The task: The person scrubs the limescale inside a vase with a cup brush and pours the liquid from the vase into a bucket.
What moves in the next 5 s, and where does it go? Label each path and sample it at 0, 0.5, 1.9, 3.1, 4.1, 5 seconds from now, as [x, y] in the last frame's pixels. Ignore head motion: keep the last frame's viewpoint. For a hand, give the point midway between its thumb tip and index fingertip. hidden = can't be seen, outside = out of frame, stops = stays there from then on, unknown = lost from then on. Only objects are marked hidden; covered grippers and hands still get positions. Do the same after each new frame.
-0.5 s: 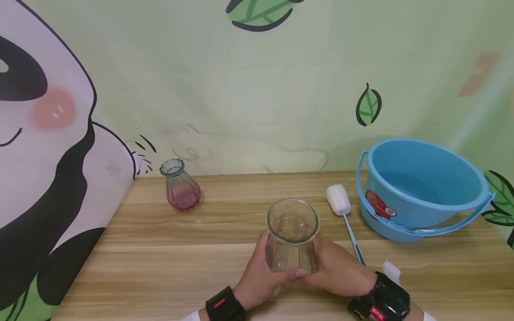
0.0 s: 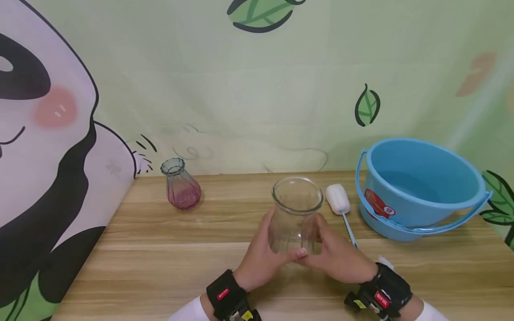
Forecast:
large clear glass vase: [295, 218] [318, 176] [361, 151] [370, 147] [372, 147] [364, 157]
left hand: [286, 219] [289, 188] [325, 145] [337, 137] [342, 140] [325, 149]
right hand: [291, 225] [304, 188] [348, 156] [353, 156] [356, 156] [345, 159]

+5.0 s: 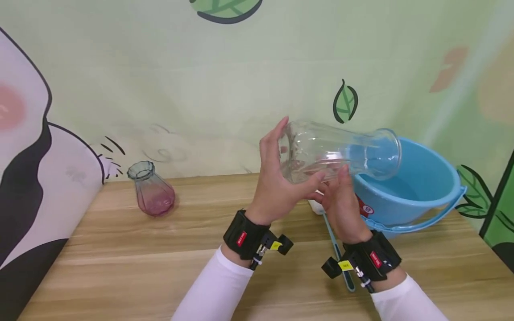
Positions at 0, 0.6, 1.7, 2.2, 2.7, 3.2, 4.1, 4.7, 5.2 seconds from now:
large clear glass vase: [339, 154] [295, 175] [230, 223] [205, 222] [161, 224] [128, 229] [110, 229] stops
left hand: [299, 147] [263, 181] [233, 227] [213, 221] [172, 221] [142, 224] [126, 225] [115, 236] [159, 247]
right hand: [321, 157] [288, 175] [231, 216] [208, 214] [185, 225] [158, 246] [148, 249] [163, 245] [197, 222]

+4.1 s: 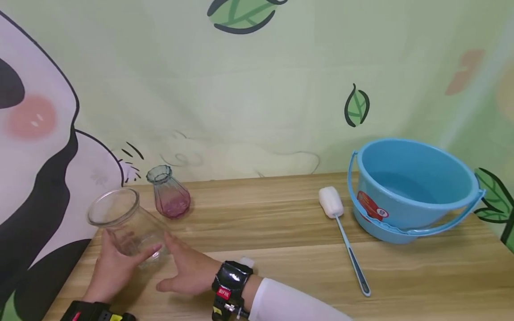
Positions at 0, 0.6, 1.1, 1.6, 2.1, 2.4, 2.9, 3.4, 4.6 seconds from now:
left hand: [145, 226] [135, 236] [176, 247] [242, 197] [264, 180] stops
right hand: [166, 249] [179, 245] [212, 223] [266, 184] unknown

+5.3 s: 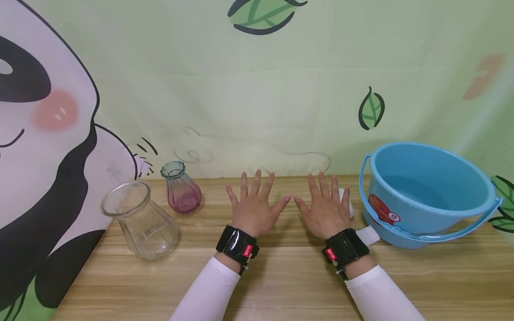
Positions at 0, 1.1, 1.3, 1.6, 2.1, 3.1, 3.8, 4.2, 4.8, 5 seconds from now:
small pink and grey glass vase: [181, 188] [181, 188] [181, 188] [181, 188] [181, 188] [181, 188] [181, 188] [178, 185] [185, 181] [197, 177]

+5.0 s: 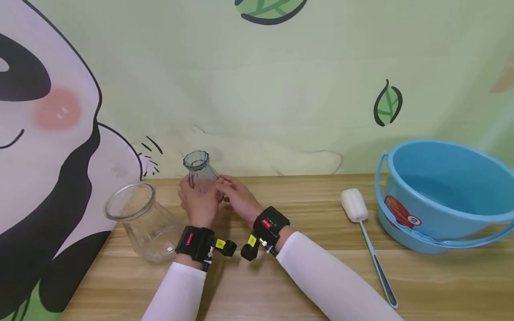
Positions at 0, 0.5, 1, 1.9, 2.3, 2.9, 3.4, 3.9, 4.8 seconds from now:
small pink and grey glass vase: [203, 177] [245, 185] [283, 204] [305, 233] [308, 238] stops
left hand: [207, 175] [247, 181] [283, 199] [305, 226] [305, 232] [308, 235] stops
right hand: [219, 178] [256, 181] [286, 198] [303, 225] [302, 232] [300, 235] [305, 236] [347, 246] [364, 274]

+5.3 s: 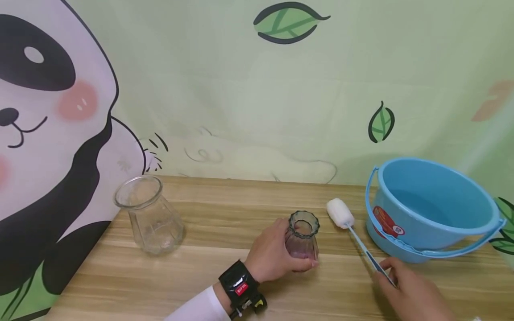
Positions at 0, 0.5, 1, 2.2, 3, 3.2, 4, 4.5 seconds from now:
cup brush with white sponge head and blue handle: [361, 243] [369, 234] [374, 227] [373, 202] [338, 200] [339, 200] [324, 199] [325, 204]
right hand: [364, 261] [376, 237] [381, 208] [434, 190] [370, 168] [369, 167] [339, 171] [342, 181]

